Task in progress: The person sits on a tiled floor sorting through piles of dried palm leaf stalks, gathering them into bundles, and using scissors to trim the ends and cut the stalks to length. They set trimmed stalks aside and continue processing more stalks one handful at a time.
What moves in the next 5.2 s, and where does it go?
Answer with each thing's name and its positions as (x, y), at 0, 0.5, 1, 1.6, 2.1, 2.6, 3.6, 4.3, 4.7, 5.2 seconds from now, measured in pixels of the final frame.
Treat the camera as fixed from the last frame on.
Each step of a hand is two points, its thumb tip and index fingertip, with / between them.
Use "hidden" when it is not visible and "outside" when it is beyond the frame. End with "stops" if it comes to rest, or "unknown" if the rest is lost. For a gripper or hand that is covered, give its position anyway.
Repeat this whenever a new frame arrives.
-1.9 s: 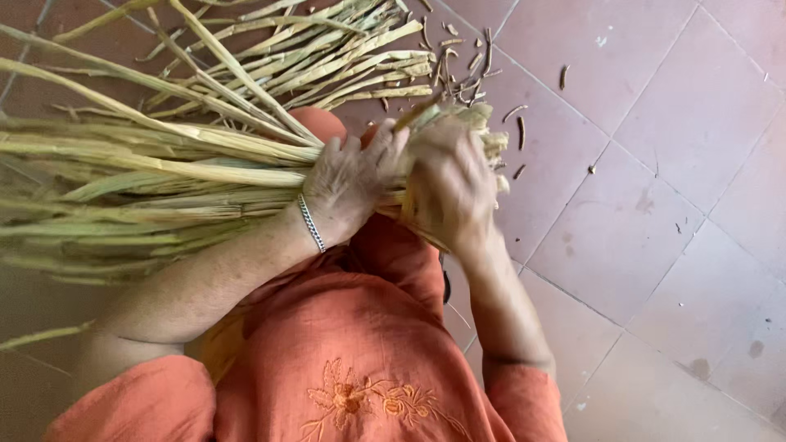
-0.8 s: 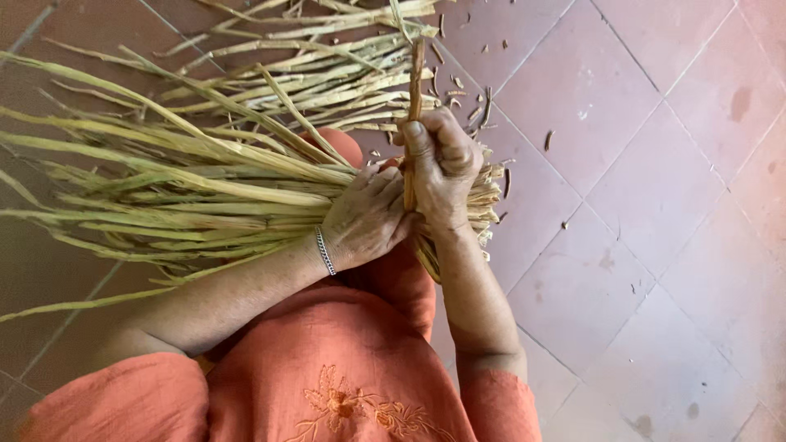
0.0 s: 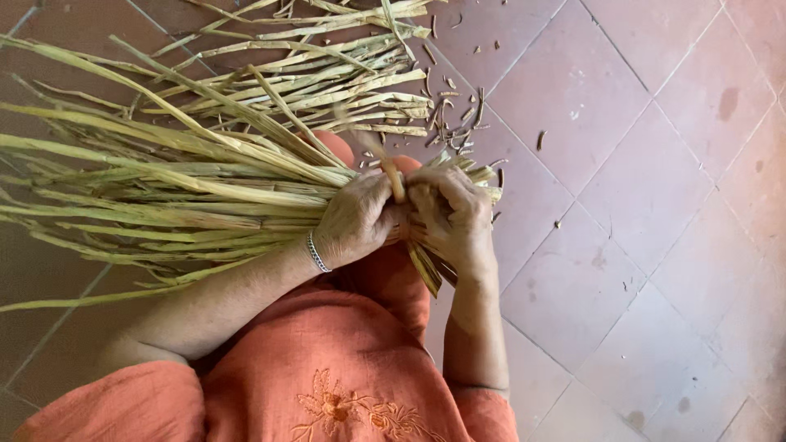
large bundle of dried stalks: (264, 203) (276, 196) (267, 188) (265, 170) (246, 156) (254, 150) (230, 140) (254, 101) (256, 103) (284, 124)
brown binding strip: (391, 174) (391, 167) (402, 159) (399, 213) (462, 180) (412, 152) (419, 141) (408, 138) (410, 76) outside
left hand: (409, 210)/(402, 193) (406, 196)/(411, 174) (411, 174)/(407, 165) (407, 182)/(418, 173) (418, 188)/(421, 170) (420, 163)/(408, 138) (399, 143)/(404, 124) (417, 82)/(405, 86) (364, 147)/(395, 6) (353, 64)/outside
right hand: (416, 184)/(413, 176) (420, 197)/(422, 191) (419, 210)/(419, 210) (390, 219)/(393, 211) (422, 186)/(433, 171) (406, 230)/(399, 197) (447, 146)/(458, 151) (409, 192)/(418, 182) (427, 138)/(431, 124) (436, 38)/(445, 19)

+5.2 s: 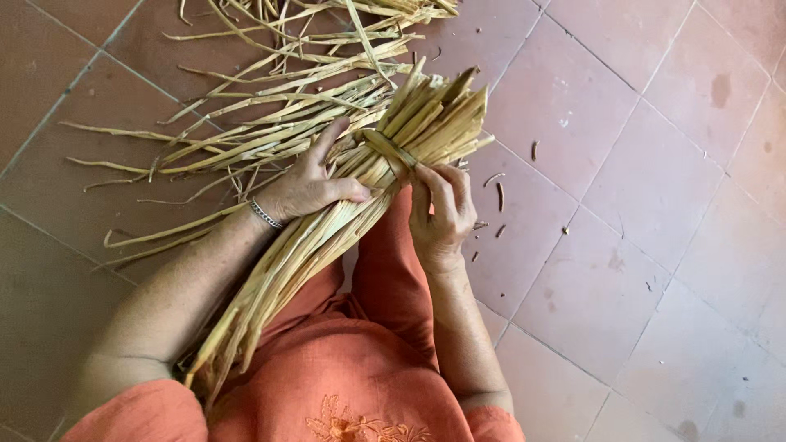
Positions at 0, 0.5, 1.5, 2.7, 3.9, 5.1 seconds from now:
large bundle of dried stalks: (313, 239) (323, 251) (320, 253) (363, 189) (429, 213) outside
brown binding strip: (388, 150) (379, 148) (383, 171) (477, 98) (540, 205) hidden
left hand: (360, 193)/(344, 122) (364, 202)/(336, 121) (374, 213)/(340, 129) (370, 252)/(338, 136) (390, 245)/(372, 191) outside
right hand: (419, 173)/(423, 166) (402, 173)/(404, 162) (416, 187)/(432, 192) (391, 205)/(377, 166) (447, 160)/(393, 162) (442, 116)/(429, 118)

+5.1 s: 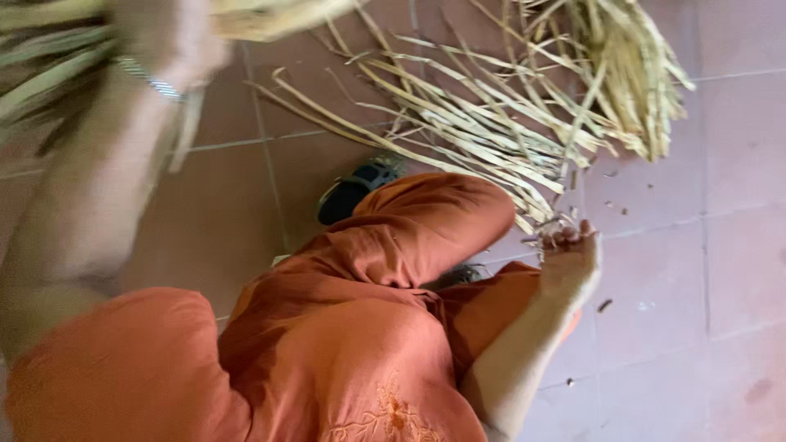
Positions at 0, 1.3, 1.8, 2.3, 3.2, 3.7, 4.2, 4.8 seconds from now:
large bundle of dried stalks: (160, 18) (176, 78) stops
small handful of dried stalks: (448, 160) (448, 160) (448, 160) (478, 132) (536, 117) (526, 133) (557, 81) (770, 242)
large black scissors: hidden hidden hidden hidden (374, 322) (380, 331) (461, 384) (616, 269)
left hand: (225, 24)/outside (411, 123)/(414, 105) (439, 160)/(484, 99) (421, 146)/(431, 130) (470, 97)/(477, 89) (466, 98)/(476, 87) (506, 77)/(516, 61) (541, 182)/(583, 149)
right hand: (598, 236)/(584, 226) (635, 318)/(632, 320) (505, 354)/(498, 359) (437, 331)/(432, 335) (357, 324)/(366, 341) (365, 330)/(377, 345) (465, 380)/(459, 376) (629, 304)/(616, 241)

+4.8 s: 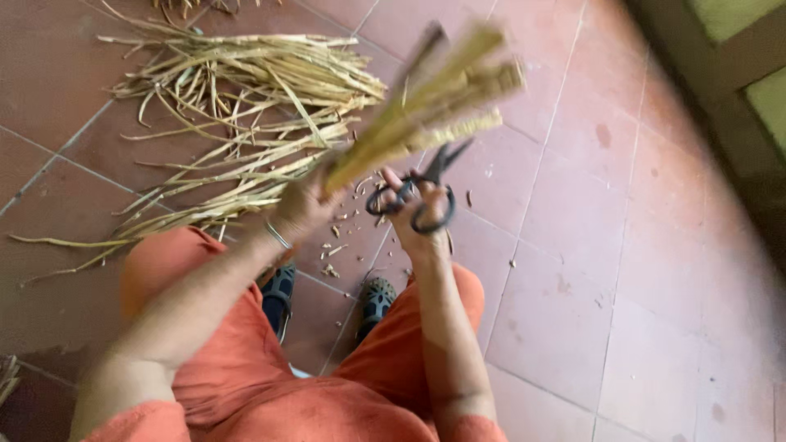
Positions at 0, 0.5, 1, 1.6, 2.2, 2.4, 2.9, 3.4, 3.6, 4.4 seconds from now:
small handful of dried stalks: (375, 141) (414, 199) (387, 193) (382, 199) (340, 176) (329, 180) (326, 177) (353, 202) (362, 210) (336, 205)
large black scissors: (426, 184) (443, 178) (400, 200) (394, 210) (387, 185) (404, 185) (401, 189) (444, 195) (436, 189) (450, 192)
left hand: (348, 187)/(342, 152) (375, 254)/(383, 205) (402, 205)/(389, 161) (383, 196)/(377, 160) (349, 150)/(359, 159) (351, 153)/(352, 168) (356, 172)/(351, 165) (374, 206)/(380, 200) (382, 223)/(387, 211) (362, 199)/(358, 203)
right hand: (446, 193)/(413, 171) (410, 200)/(415, 172) (368, 216)/(380, 185) (368, 202)/(383, 180) (371, 204)/(378, 189) (398, 198)/(392, 188) (406, 206)/(396, 183) (402, 204)/(427, 182) (396, 199)/(423, 179) (430, 192)/(433, 182)

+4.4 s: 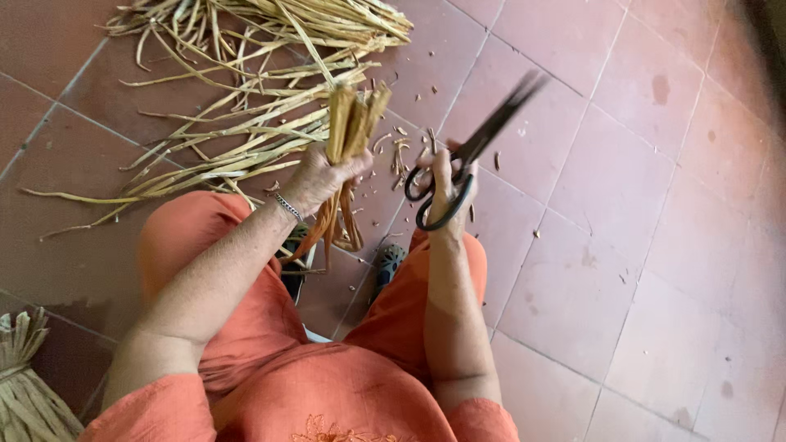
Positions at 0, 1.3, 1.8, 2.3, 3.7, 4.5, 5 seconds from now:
small handful of dried stalks: (340, 166) (297, 149) (269, 160) (239, 172) (270, 137) (314, 193) (353, 224)
large black scissors: (467, 155) (528, 176) (628, 264) (597, 237) (396, 227) (440, 193) (453, 185)
single thin dried stalk: hidden (403, 183) (460, 180) (501, 199) hidden hidden hidden
left hand: (368, 160)/(364, 164) (319, 127)/(320, 131) unknown
right hand: (444, 154)/(448, 143) (496, 166)/(523, 154) (611, 229)/(634, 239) (576, 211)/(600, 208) (388, 233)/(388, 218) (446, 198)/(423, 198) (415, 193)/(435, 173)

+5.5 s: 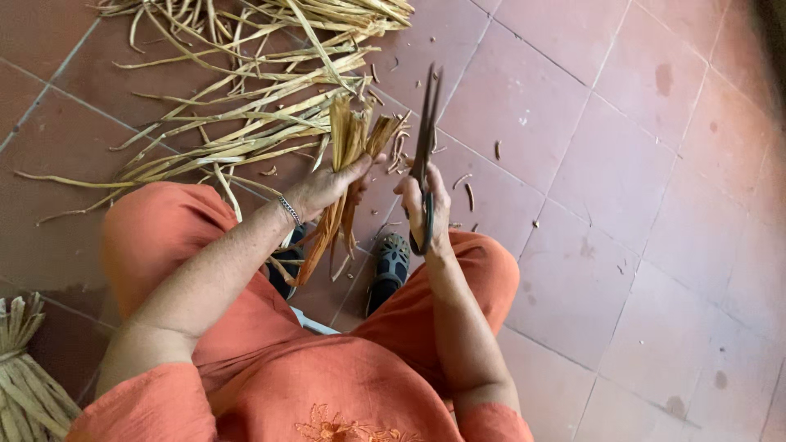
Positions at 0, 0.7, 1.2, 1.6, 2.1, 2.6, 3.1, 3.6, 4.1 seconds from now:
small handful of dried stalks: (344, 178) (336, 174) (341, 183) (344, 184) (345, 182) (363, 186) (367, 182) (365, 174) (338, 151)
large black scissors: (421, 166) (399, 175) (419, 170) (399, 178) (428, 165) (434, 158) (439, 158) (438, 154) (401, 168)
left hand: (367, 162)/(383, 162) (365, 163)/(377, 160) (363, 168)/(371, 182) (369, 173)/(370, 186) (379, 190)/(370, 171) (381, 198)/(375, 159) (376, 173)/(385, 163) (378, 174)/(380, 168) (356, 140)/(357, 133)
right hand: (407, 180)/(412, 161) (394, 190)/(399, 171) (412, 183)/(406, 170) (385, 196)/(404, 169) (412, 184)/(410, 172) (399, 175)/(417, 150) (402, 173)/(422, 147) (413, 170)/(422, 151) (403, 183)/(395, 165)

